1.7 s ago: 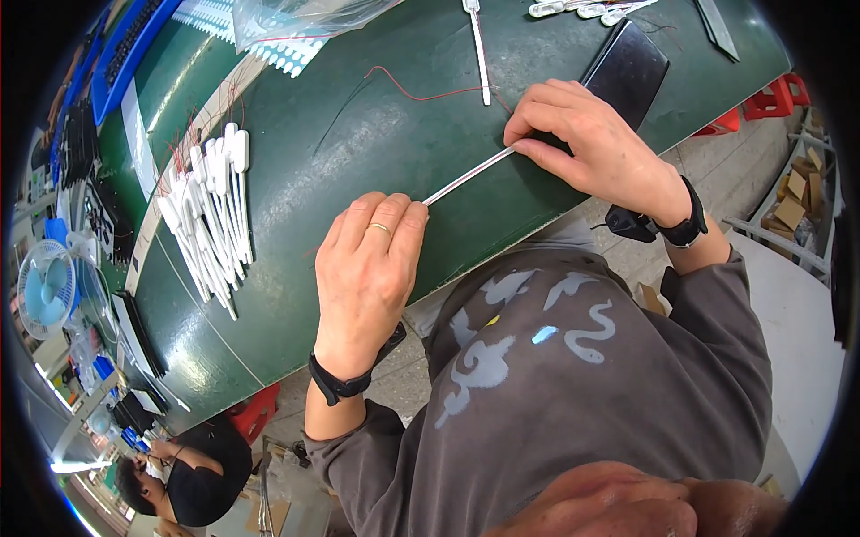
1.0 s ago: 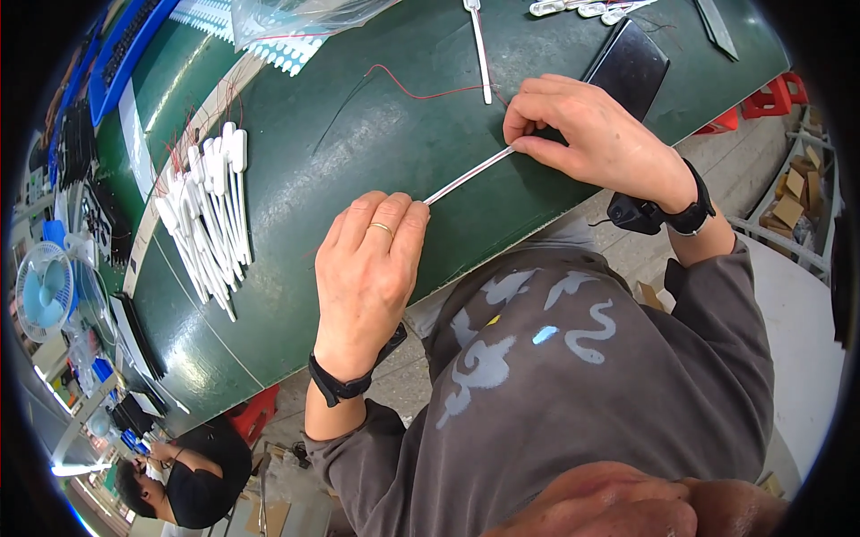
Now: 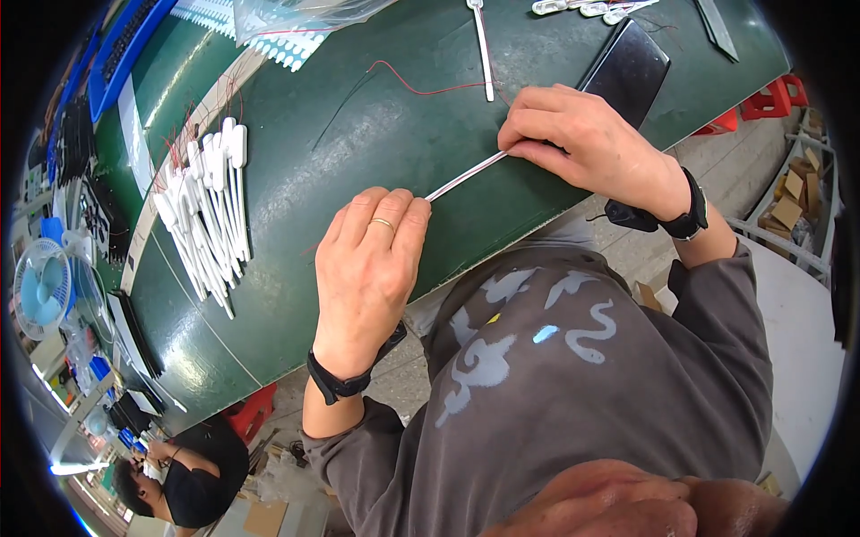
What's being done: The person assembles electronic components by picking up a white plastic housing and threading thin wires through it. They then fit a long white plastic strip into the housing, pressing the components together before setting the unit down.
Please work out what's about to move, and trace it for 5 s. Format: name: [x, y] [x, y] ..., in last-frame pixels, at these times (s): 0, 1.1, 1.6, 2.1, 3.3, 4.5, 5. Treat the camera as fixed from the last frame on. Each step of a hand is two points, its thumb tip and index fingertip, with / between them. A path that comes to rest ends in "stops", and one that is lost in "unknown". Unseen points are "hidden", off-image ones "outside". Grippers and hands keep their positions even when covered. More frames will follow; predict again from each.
right hand: [521, 149]/[515, 142] [529, 151]/[521, 142] [530, 150]/[521, 141] [530, 150]/[519, 139] [525, 142]/[525, 133] [534, 162]/[499, 145] [533, 160]/[491, 149]

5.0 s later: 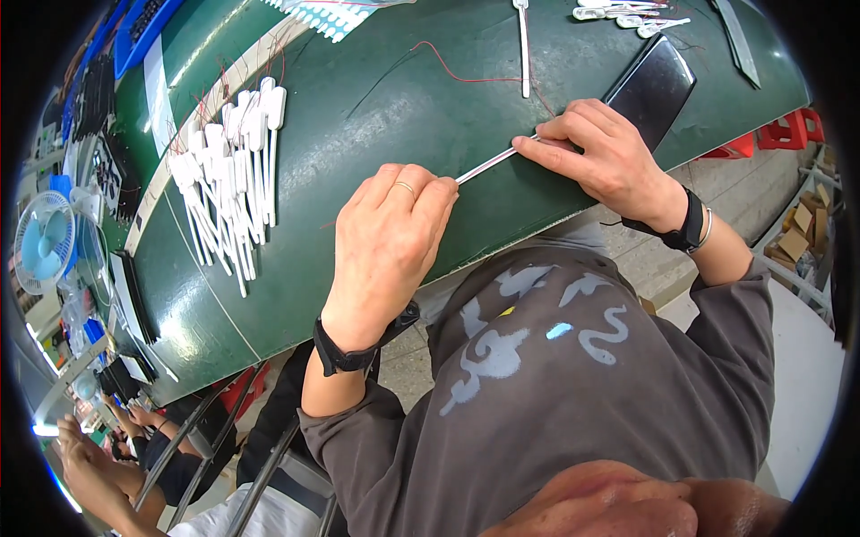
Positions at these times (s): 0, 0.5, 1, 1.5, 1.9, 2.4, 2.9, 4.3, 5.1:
white plastic housing with thin red wires: [477, 170] [481, 168] [484, 165] [478, 168] [471, 171] [460, 182] [417, 127] [385, 109] [402, 108]
left hand: [445, 199]/[445, 189] [442, 197]/[455, 183] [437, 207]/[466, 178] [438, 202]/[465, 178] [438, 193]/[450, 157] [440, 195]/[441, 149] [404, 157]/[386, 108] [374, 115]/[377, 108] [360, 130]/[358, 115]
right hand: [561, 156]/[523, 140] [561, 153]/[525, 142] [554, 159]/[517, 145] [536, 172]/[492, 160] [526, 176]/[488, 160] [482, 185]/[472, 171] [423, 134]/[427, 116] [397, 111]/[393, 96] [407, 108]/[404, 98]

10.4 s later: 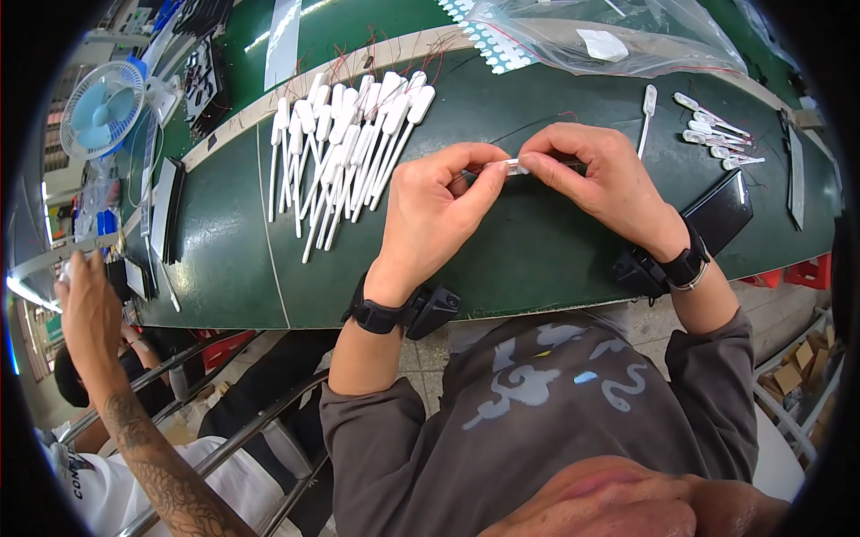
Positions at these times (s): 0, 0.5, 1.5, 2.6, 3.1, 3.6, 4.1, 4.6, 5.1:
white plastic housing with thin red wires: [524, 165] [531, 162] [530, 160] [559, 166] [546, 186] [553, 201] [563, 192] [539, 164] [549, 178]
left hand: [496, 169]/[497, 162] [499, 165]/[501, 153] [493, 159]/[499, 149] [461, 117]/[445, 90] [512, 181]/[519, 165] [523, 188]/[531, 177] [534, 181]/[542, 171] [509, 161]/[513, 137] [507, 164]/[511, 148]
right hand: [534, 162]/[533, 159] [532, 164]/[544, 168] [526, 151]/[530, 162] [538, 146]/[544, 163] [532, 173]/[545, 186] [544, 190]/[557, 198] [551, 175]/[564, 187] [533, 151]/[541, 166] [535, 158]/[540, 176]

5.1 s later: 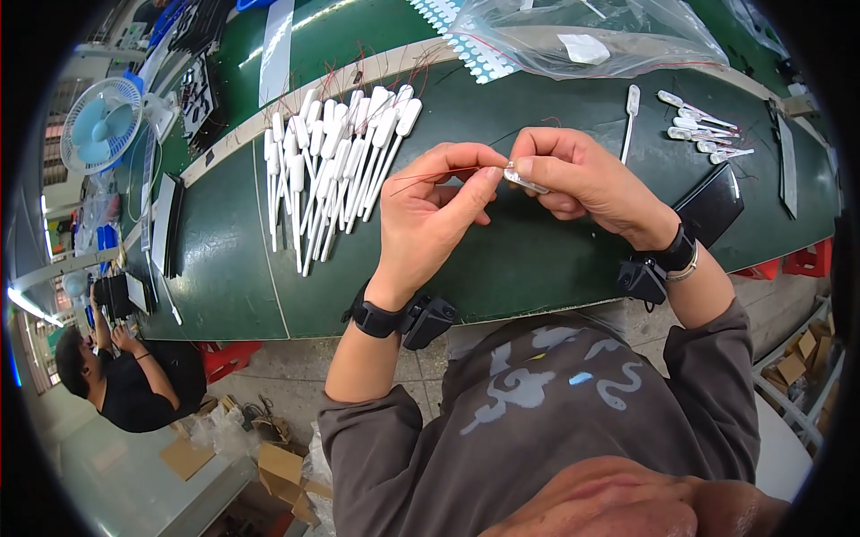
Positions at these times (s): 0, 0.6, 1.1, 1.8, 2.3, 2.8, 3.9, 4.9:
white plastic housing with thin red wires: [533, 185] [551, 175] [543, 181] [547, 190] [545, 197] [499, 251] [666, 192] [606, 155]
left hand: [491, 173]/[496, 158] [535, 164]/[537, 162] [544, 156]/[550, 161] [519, 131]/[515, 127] [512, 135]/[510, 137] [475, 171]/[470, 173] outside [460, 128]/[486, 108]
right hand: [518, 167]/[524, 183] [536, 118]/[517, 125] [536, 118]/[523, 136] [526, 141]/[533, 142] [523, 148]/[529, 150] [497, 173]/[480, 184] [705, 121]/[662, 112] [661, 78]/[619, 60]

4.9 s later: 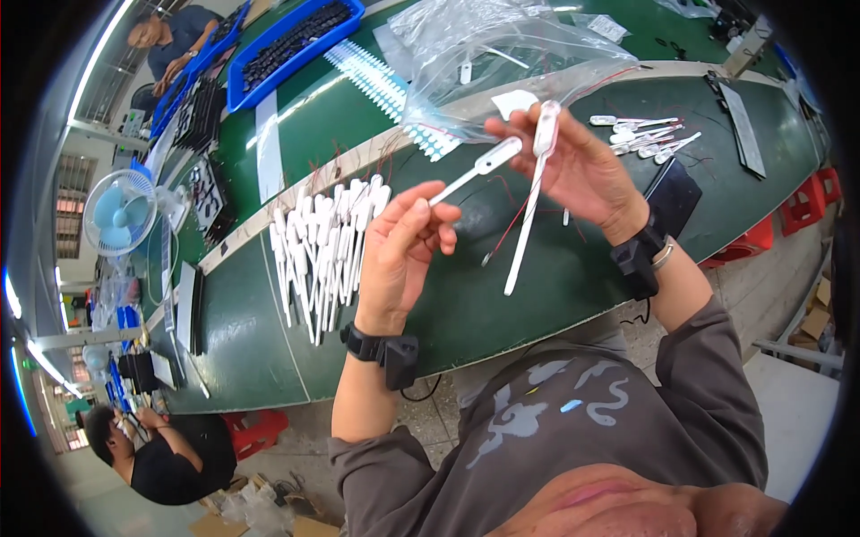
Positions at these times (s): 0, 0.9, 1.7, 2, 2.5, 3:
white plastic housing with thin red wires: [533, 195] [484, 204] [469, 216] [471, 216] stops
long white plastic cover strip: [464, 179] [408, 182] [464, 216] [465, 216] [471, 219] [473, 218]
left hand: [415, 205]/[434, 183] [426, 200]/[410, 166] [463, 230]/[454, 203] [470, 231]/[456, 200] [474, 234]/[458, 203] [474, 234]/[463, 206]
right hand: [563, 110]/[525, 109] [526, 151]/[494, 147] [505, 185]/[483, 172] [503, 204]/[485, 187] [499, 213]/[487, 192] [498, 209]/[487, 195]

